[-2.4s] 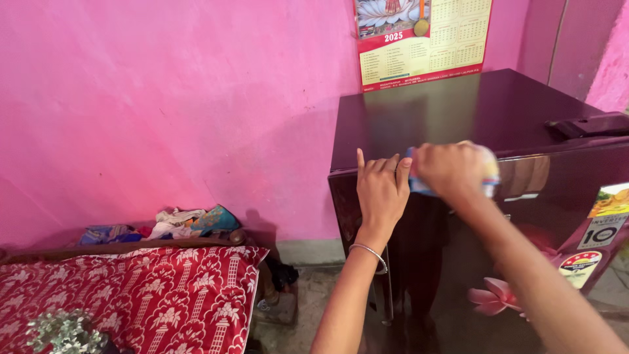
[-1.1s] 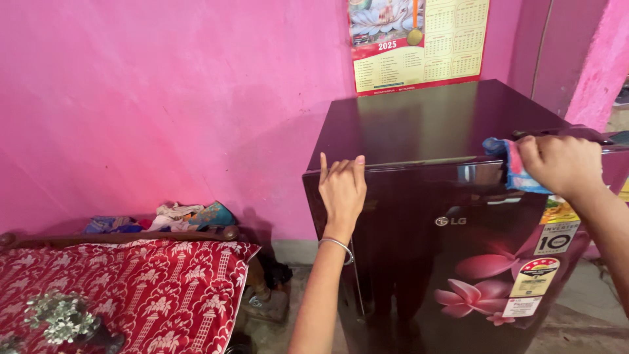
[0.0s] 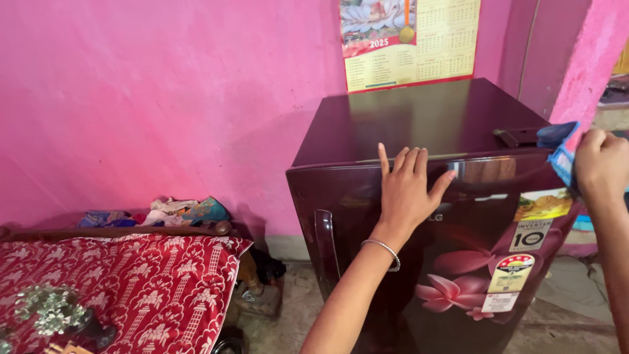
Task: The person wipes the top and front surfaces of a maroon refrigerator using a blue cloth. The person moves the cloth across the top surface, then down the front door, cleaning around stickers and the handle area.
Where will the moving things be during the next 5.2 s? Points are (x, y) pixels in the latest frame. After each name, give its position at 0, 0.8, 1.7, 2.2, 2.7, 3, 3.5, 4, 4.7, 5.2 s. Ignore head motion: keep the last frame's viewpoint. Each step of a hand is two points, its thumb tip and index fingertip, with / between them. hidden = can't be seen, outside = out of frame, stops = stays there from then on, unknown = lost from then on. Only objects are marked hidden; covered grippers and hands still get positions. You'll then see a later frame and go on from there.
blue and pink patterned cloth: (564, 152) (446, 174) (317, 179) (324, 182) (379, 179) (403, 182) (466, 168) (498, 124) (506, 154) (513, 154)
left hand: (453, 174)/(421, 150) (375, 162)/(356, 145) (257, 167)/(255, 162) (280, 164)/(278, 157) (353, 164)/(334, 144) (357, 164)/(335, 156) (366, 154)/(342, 153) (434, 138)/(409, 128) (442, 166)/(441, 156) (453, 165)/(438, 156)
right hand: (599, 143)/(585, 145) (428, 151)/(435, 167) (278, 169)/(289, 173) (293, 185)/(292, 169) (342, 175)/(340, 157) (385, 168)/(394, 161) (464, 147)/(477, 159) (502, 103)/(510, 119) (492, 151)/(480, 137) (508, 150)/(481, 147)

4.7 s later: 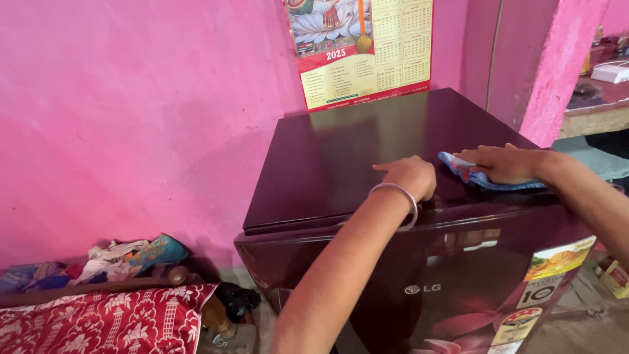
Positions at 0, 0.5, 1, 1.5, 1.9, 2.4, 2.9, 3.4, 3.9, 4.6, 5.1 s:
blue and pink patterned cloth: (484, 175) (497, 179) (487, 166) (492, 169) (483, 154) (513, 162) (485, 170) (454, 170) (429, 169) (379, 171) (392, 169)
left hand: (420, 197)/(416, 183) (432, 195)/(412, 182) (438, 188)/(409, 180) (437, 187)/(409, 177) (441, 190)/(406, 179) (442, 188)/(408, 180) (423, 189)/(398, 180) (414, 176)/(393, 166) (469, 176)/(455, 156) (403, 178)/(400, 163) (416, 180)/(404, 163)
right hand: (470, 173)/(453, 155) (491, 175)/(460, 171) (478, 159)/(448, 155) (500, 173)/(470, 155) (484, 148)/(463, 140) (524, 169)/(498, 147) (473, 169)/(460, 165) (445, 179)/(423, 159) (444, 139)/(441, 124) (424, 151)/(423, 132) (416, 147)/(412, 124)

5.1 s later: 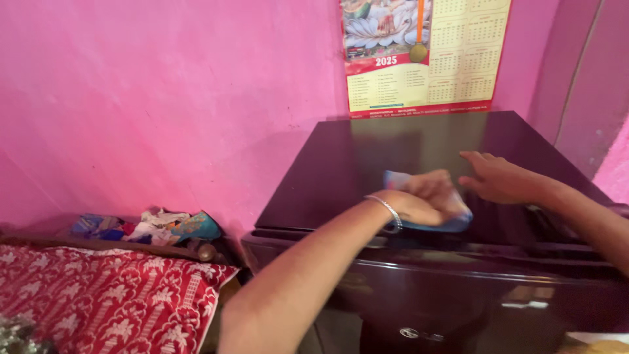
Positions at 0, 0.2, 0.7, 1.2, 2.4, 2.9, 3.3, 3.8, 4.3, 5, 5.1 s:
blue and pink patterned cloth: (429, 201) (415, 200) (299, 189) (311, 202) (337, 167) (398, 173) (441, 183) (594, 168) (468, 193) (467, 176) (436, 191)
left hand: (452, 221)/(445, 196) (435, 225)/(433, 195) (314, 202)/(324, 186) (329, 214)/(333, 188) (364, 179)/(351, 177) (429, 170)/(413, 165) (445, 132)/(434, 136) (452, 149)/(430, 151) (430, 160)/(409, 157) (417, 158)/(405, 153) (406, 152)/(390, 147)
right hand: (463, 181)/(466, 152) (465, 194)/(457, 178) (446, 192)/(450, 178) (447, 195)/(451, 179) (476, 184)/(462, 162) (481, 190)/(473, 151) (440, 197)/(435, 160) (577, 164)/(588, 165) (442, 193)/(427, 170) (447, 188)/(440, 168) (420, 204)/(415, 187)

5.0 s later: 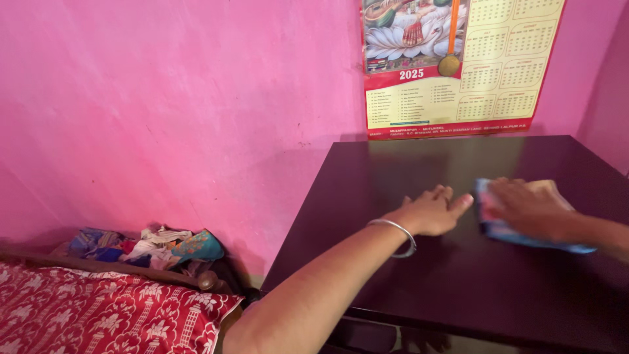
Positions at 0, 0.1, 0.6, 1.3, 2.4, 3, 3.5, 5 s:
blue and pink patterned cloth: (527, 214) (490, 235) (463, 201) (428, 221) (395, 186) (403, 228) (370, 168) (494, 157)
left hand: (470, 197)/(449, 184) (455, 188)/(429, 177) (427, 176)/(396, 172) (441, 175)/(418, 160) (420, 184)/(385, 163) (432, 240)/(407, 192) (389, 166)/(366, 155) (365, 149)/(348, 148)
right hand: (500, 228)/(488, 201) (469, 251)/(459, 226) (443, 204)/(440, 188) (434, 185)/(428, 164) (478, 193)/(474, 173) (479, 196)/(477, 178) (483, 195)/(485, 179) (465, 160)/(468, 153)

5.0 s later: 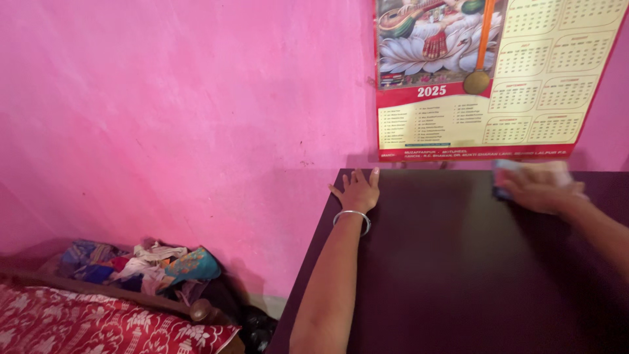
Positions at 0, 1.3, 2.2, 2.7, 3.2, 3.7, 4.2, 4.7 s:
blue and pink patterned cloth: (529, 180) (566, 181) (364, 245) (391, 215) (590, 195) (391, 306) (552, 268) (595, 205)
left hand: (376, 172)/(355, 169) (373, 172)/(352, 172) (370, 145)/(351, 156) (398, 146)/(372, 156) (423, 170)/(387, 164) (420, 184)/(381, 179) (529, 225)/(467, 207) (531, 262)/(463, 232)
right hand: (493, 182)/(495, 172) (521, 186)/(520, 170) (354, 266)/(344, 244) (379, 227)/(369, 209) (564, 202)/(547, 186) (373, 323)/(356, 287) (537, 291)/(509, 246) (579, 226)/(557, 200)

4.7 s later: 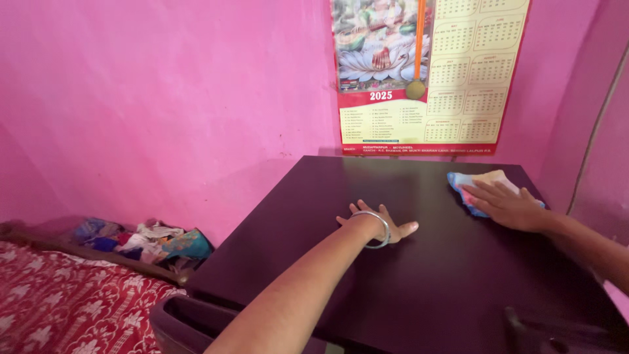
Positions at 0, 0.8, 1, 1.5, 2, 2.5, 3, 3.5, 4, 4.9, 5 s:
blue and pink patterned cloth: (487, 193) (507, 212) (484, 228) (394, 260) (455, 179) (363, 253) (411, 186) (457, 197) (399, 219) (476, 172) (492, 175)
left hand: (415, 224)/(379, 204) (428, 231)/(382, 203) (423, 203)/(388, 201) (418, 183)/(385, 185) (384, 181)/(348, 179) (376, 183)/(341, 182) (382, 206)/(348, 199) (388, 203)/(353, 196) (398, 199)/(359, 192) (409, 216)/(368, 201) (409, 216)/(368, 201)
right hand: (472, 208)/(464, 189) (497, 213)/(480, 194) (463, 229)/(449, 213) (385, 263)/(360, 245) (430, 189)/(425, 177) (350, 255)/(331, 248) (402, 188)/(389, 175) (444, 199)/(432, 180) (382, 227)/(365, 206) (472, 182)/(460, 168) (488, 183)/(477, 170)

